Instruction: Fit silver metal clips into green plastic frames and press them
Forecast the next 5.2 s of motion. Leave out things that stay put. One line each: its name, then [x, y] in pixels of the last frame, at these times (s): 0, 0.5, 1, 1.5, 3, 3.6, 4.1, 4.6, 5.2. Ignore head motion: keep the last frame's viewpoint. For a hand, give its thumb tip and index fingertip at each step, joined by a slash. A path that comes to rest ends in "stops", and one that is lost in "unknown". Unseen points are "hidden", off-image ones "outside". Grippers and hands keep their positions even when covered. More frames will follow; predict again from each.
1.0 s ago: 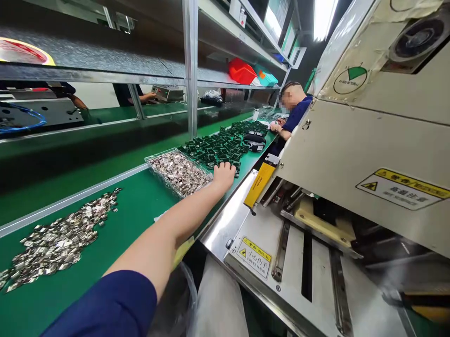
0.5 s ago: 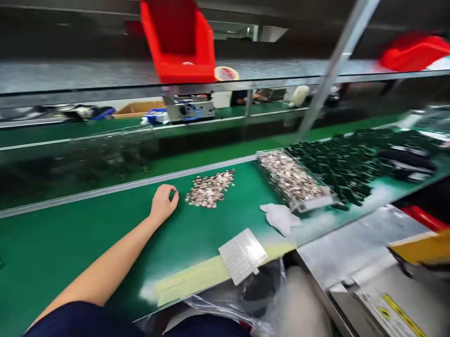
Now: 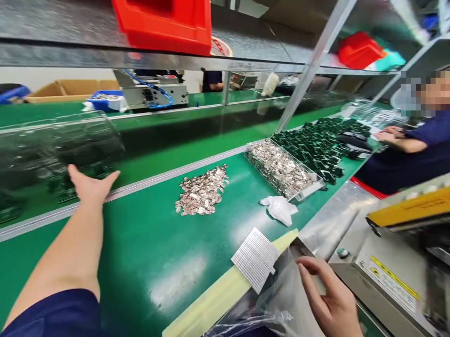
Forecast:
green plastic frame: [96, 174] [143, 228] hidden hidden [279, 263] [284, 272] [293, 245] [288, 242] [291, 247]
silver metal clip: hidden [222, 190] [229, 193] [288, 247] hidden hidden hidden hidden hidden
left hand: [121, 173]/[77, 166] [155, 225]/[136, 211] unknown
right hand: [303, 273]/[299, 268] [227, 193]/[224, 195] [228, 195]/[231, 197] [292, 247]/[291, 250] [287, 263]/[288, 269] [297, 272]/[297, 277] [275, 274]/[268, 288] [276, 275]/[271, 294] [292, 279]/[288, 283]

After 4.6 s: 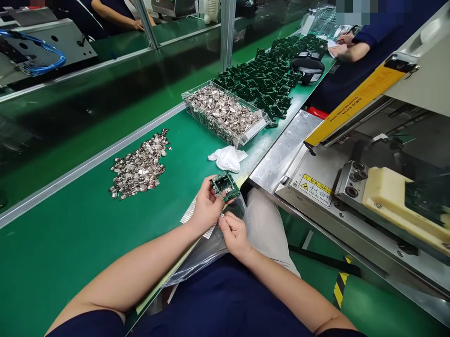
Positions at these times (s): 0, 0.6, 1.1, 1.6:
green plastic frame: [225, 187] [227, 191] [230, 193] [232, 198]
left hand: [231, 190]/[221, 183] [228, 194]/[222, 182] [228, 201]/[227, 185] [229, 203]/[230, 189]
right hand: [220, 218]/[222, 232] [236, 215]/[234, 219] [232, 196]/[230, 203] [236, 196]/[242, 204]

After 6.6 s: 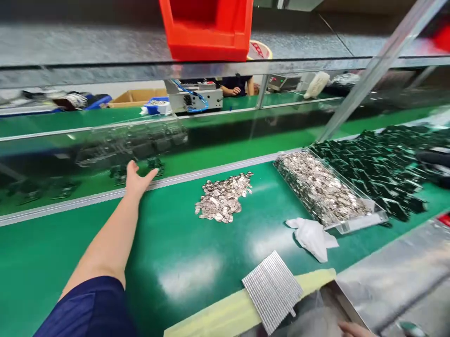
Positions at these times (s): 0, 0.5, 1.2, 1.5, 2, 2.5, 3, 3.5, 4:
green plastic frame: [149, 168] [160, 194] [183, 250] [235, 249] [311, 294] [313, 297] [309, 297] [309, 305] [292, 276]
silver metal clip: hidden hidden [267, 210] [340, 300] [332, 317] hidden hidden hidden hidden

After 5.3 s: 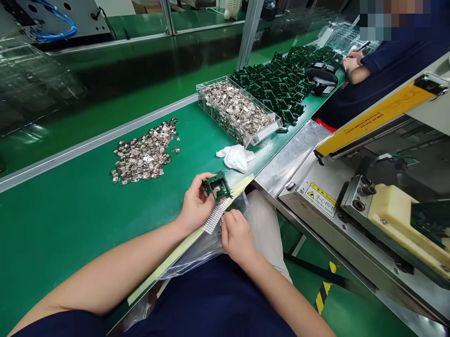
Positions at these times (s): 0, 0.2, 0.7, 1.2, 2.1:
green plastic frame: [217, 186] [217, 186] [217, 187] [227, 196] [232, 200]
left hand: [222, 188]/[215, 178] [221, 188]/[216, 178] [220, 189]/[215, 177] [226, 201]/[226, 187] [229, 205]/[230, 189]
right hand: [225, 219]/[221, 229] [227, 218]/[223, 227] [232, 217]/[230, 224] [241, 206]/[237, 207] [252, 204]/[253, 200]

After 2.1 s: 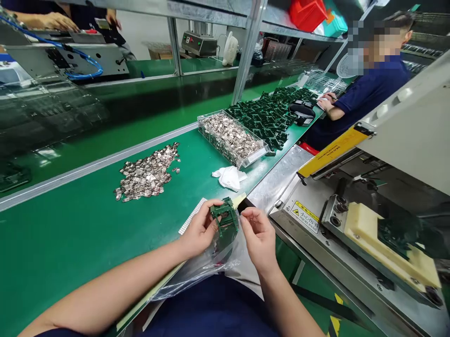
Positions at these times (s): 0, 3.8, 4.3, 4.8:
left hand: [222, 220]/[223, 206] [284, 158]/[282, 146] [154, 167]/[150, 161] [54, 157]/[2, 151]

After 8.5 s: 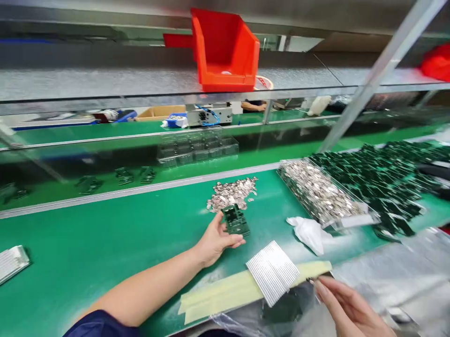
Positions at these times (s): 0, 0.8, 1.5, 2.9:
green plastic frame: [236, 221] [279, 263] [275, 266] [283, 278]
silver metal clip: [311, 280] [282, 270] hidden hidden
left hand: [243, 237]/[229, 217] [280, 275]/[276, 250] [275, 269]/[271, 254] [287, 282]/[276, 260]
right hand: [315, 285]/[317, 277] [287, 269]/[296, 267] [282, 268]/[288, 266] [310, 296]/[306, 299]

